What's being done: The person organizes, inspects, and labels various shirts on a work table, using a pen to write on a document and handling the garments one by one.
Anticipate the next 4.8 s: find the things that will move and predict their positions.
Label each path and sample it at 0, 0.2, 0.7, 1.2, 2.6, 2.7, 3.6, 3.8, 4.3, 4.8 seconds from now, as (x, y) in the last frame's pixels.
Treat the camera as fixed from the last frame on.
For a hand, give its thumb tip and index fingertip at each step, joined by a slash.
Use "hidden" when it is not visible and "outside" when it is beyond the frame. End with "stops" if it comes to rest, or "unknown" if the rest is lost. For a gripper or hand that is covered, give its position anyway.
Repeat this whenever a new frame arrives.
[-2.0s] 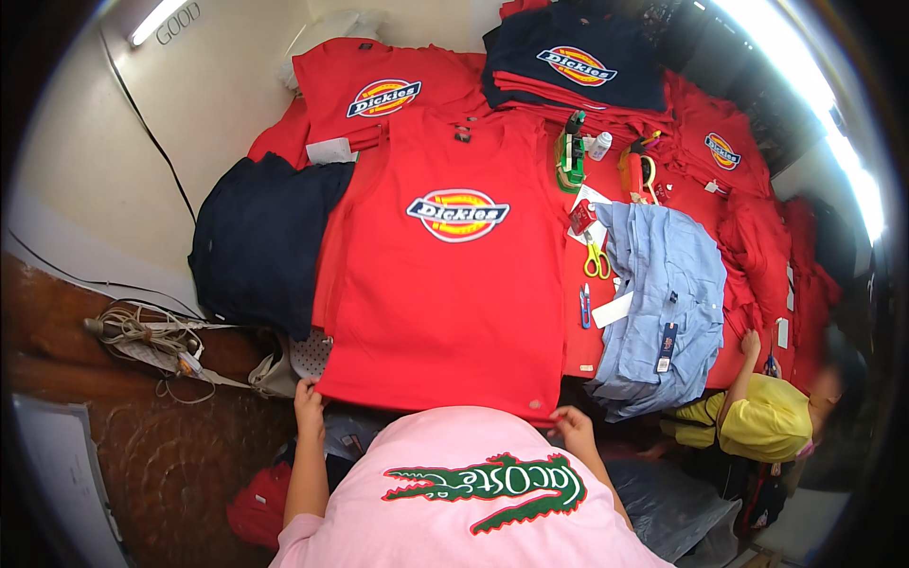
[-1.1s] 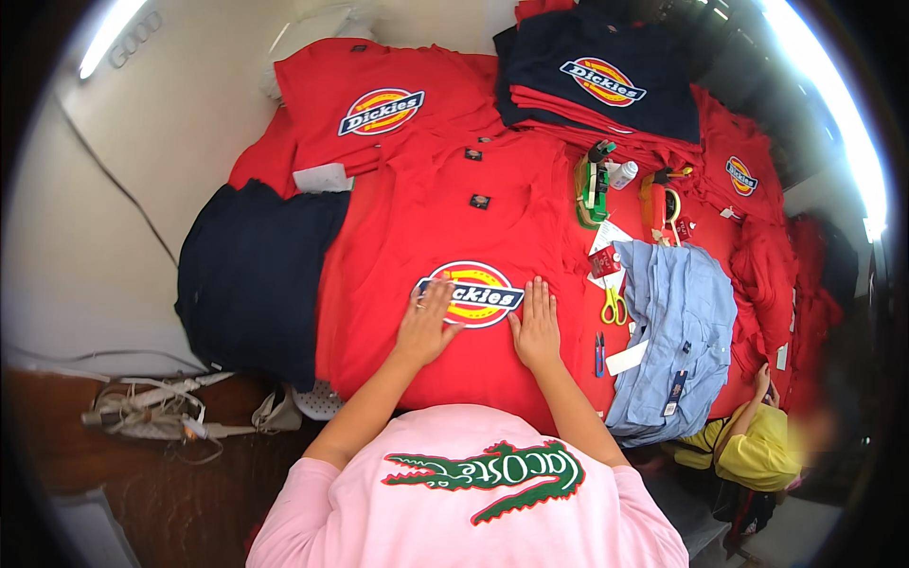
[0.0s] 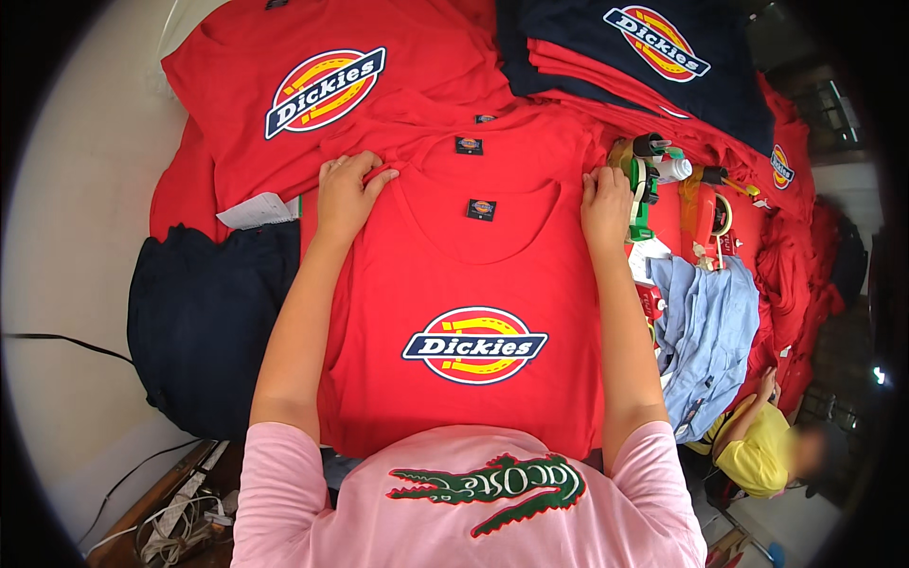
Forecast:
red Dickies logo tank top: (474, 327) (472, 326) (468, 330) (468, 330) (468, 330) (468, 330) (469, 329) (472, 351) (487, 420) (514, 506)
left hand: (395, 178)/(377, 170) (401, 177)/(393, 158) (452, 232)/(462, 189) (431, 188)/(431, 171) (408, 356)/(388, 317) (392, 370)/(369, 334) (335, 357)/(328, 358) (318, 376)/(322, 374) (338, 455)/(343, 437) (135, 484)/(134, 463)
right hand: (582, 178)/(592, 178) (512, 202)/(530, 191) (499, 220)/(491, 212) (517, 200)/(514, 189) (517, 290)/(553, 256) (508, 347)/(538, 312) (587, 373)/(591, 375) (608, 376)/(612, 379) (624, 444)/(612, 420) (806, 385)/(805, 365)

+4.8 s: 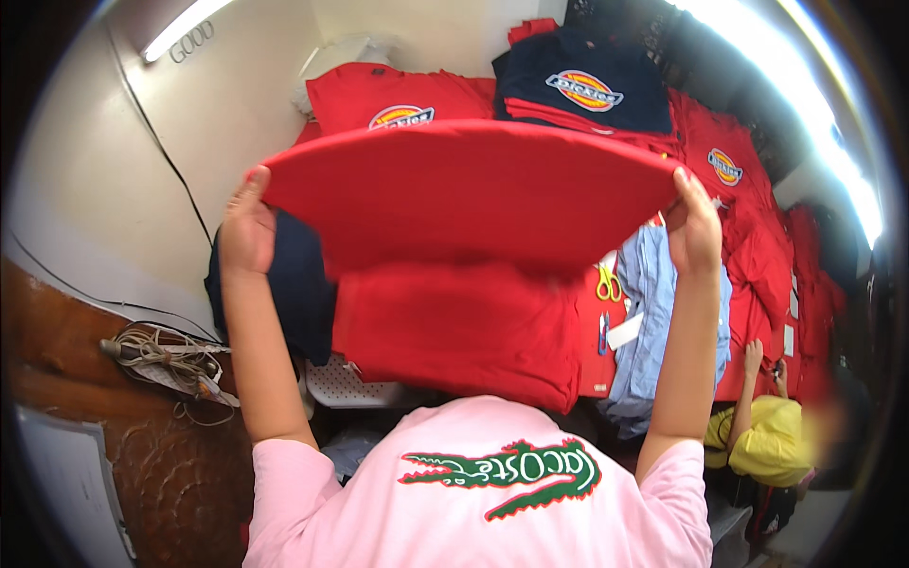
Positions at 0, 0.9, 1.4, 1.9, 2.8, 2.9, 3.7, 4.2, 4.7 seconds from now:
red Dickies logo tank top: (466, 192) (456, 300) stops
left hand: (257, 174)/(272, 162) (345, 314)/(339, 302) (415, 298)/(405, 264) (402, 206)/(389, 203) (371, 236)/(368, 227) (358, 276)/(357, 266) (352, 323)/(355, 328) (355, 331)/(349, 332) (357, 317)/(349, 312)
right hand: (680, 173)/(665, 160) (569, 311)/(573, 298) (505, 307)/(513, 275) (541, 231)/(550, 237) (543, 262)/(547, 267) (545, 306)/(554, 308) (573, 336)/(581, 337) (576, 340)/(581, 342) (582, 326)/(583, 316)

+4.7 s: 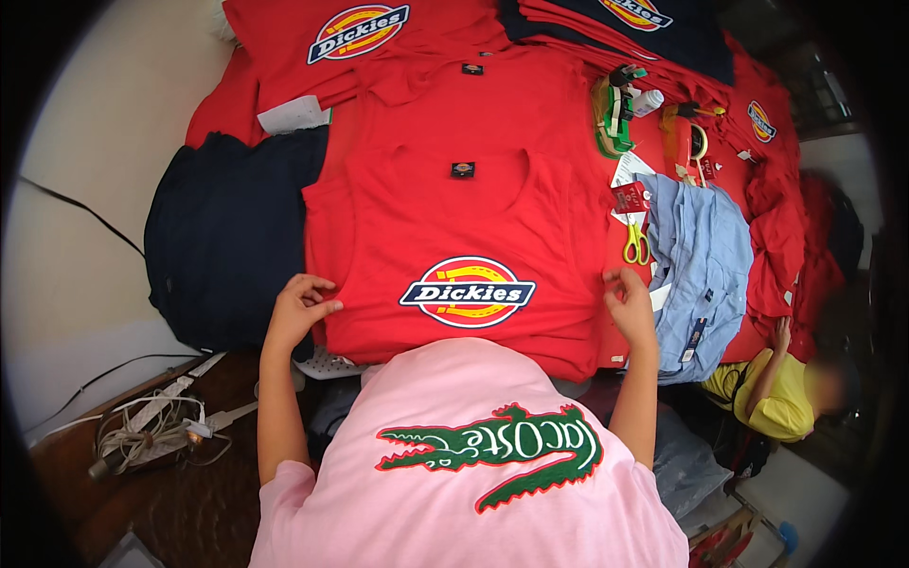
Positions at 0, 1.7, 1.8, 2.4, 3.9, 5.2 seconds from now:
left hand: (337, 301)/(326, 294) (534, 260)/(541, 221) (534, 262)/(540, 221) (532, 346)/(541, 298) (371, 158)/(357, 132) (404, 209)/(384, 165)
right hand: (607, 293)/(608, 281) (563, 328)/(561, 308) (564, 329)/(564, 318) (593, 305)/(611, 282) (539, 162)/(538, 132) (505, 247)/(528, 210)

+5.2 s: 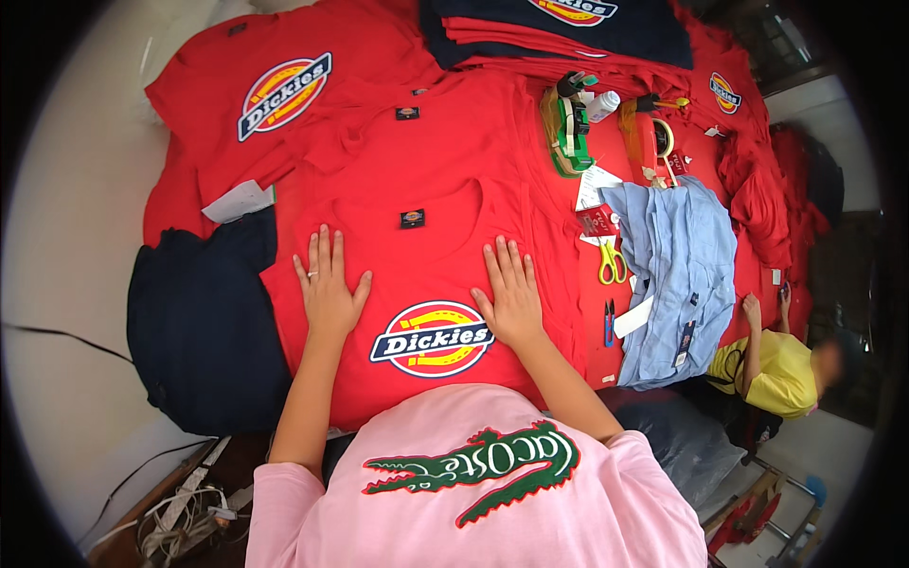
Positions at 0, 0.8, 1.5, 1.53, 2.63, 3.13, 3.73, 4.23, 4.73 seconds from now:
red Dickies logo tank top: (430, 310) (430, 310) (426, 298) (425, 303) (294, 189) (258, 54) (265, 70) stops
plain red sleeveless shirt: (415, 153) (415, 153) (415, 153) (415, 153) (415, 153) (415, 153) (424, 258) (448, 318) (465, 328)
left hand: (366, 272)/(336, 232) (336, 391)/(302, 380) (327, 391)/(322, 389) (325, 392)/(320, 390) (88, 303)/(92, 286) (181, 220)/(172, 209) (302, 258)/(289, 259) (326, 390)/(317, 384) (419, 355)/(403, 339)
right hand: (474, 292)/(491, 250) (546, 352)/(554, 326) (546, 340)/(553, 342) (550, 340)/(556, 343) outside (482, 49)/(481, 41) (546, 219)/(555, 211) (581, 298)/(592, 292) (582, 210)/(590, 205)

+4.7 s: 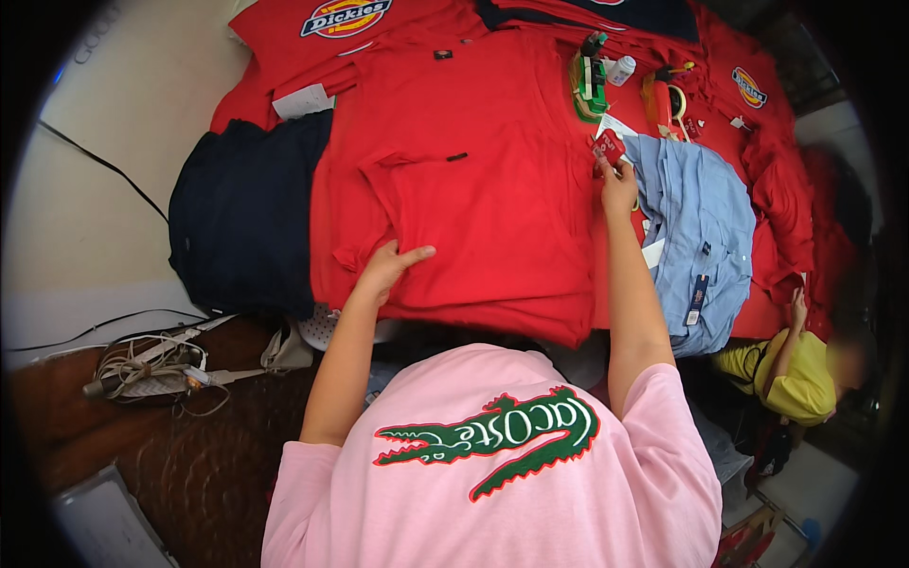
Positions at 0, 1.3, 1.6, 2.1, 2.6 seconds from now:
plain red sleeveless shirt: (480, 241) (550, 262) (558, 257) (554, 253) (549, 249)
small red box: (608, 148) (661, 281) (664, 283) (634, 226) hidden
left hand: (431, 249)/(420, 244) (547, 252)/(552, 236) (548, 250)/(552, 233) (515, 276)/(513, 238) (512, 278)/(509, 235)
right hand: (602, 161)/(611, 160) (637, 258)/(630, 241) (636, 263)/(629, 245) (606, 220)/(621, 208) (600, 240)/(621, 210)

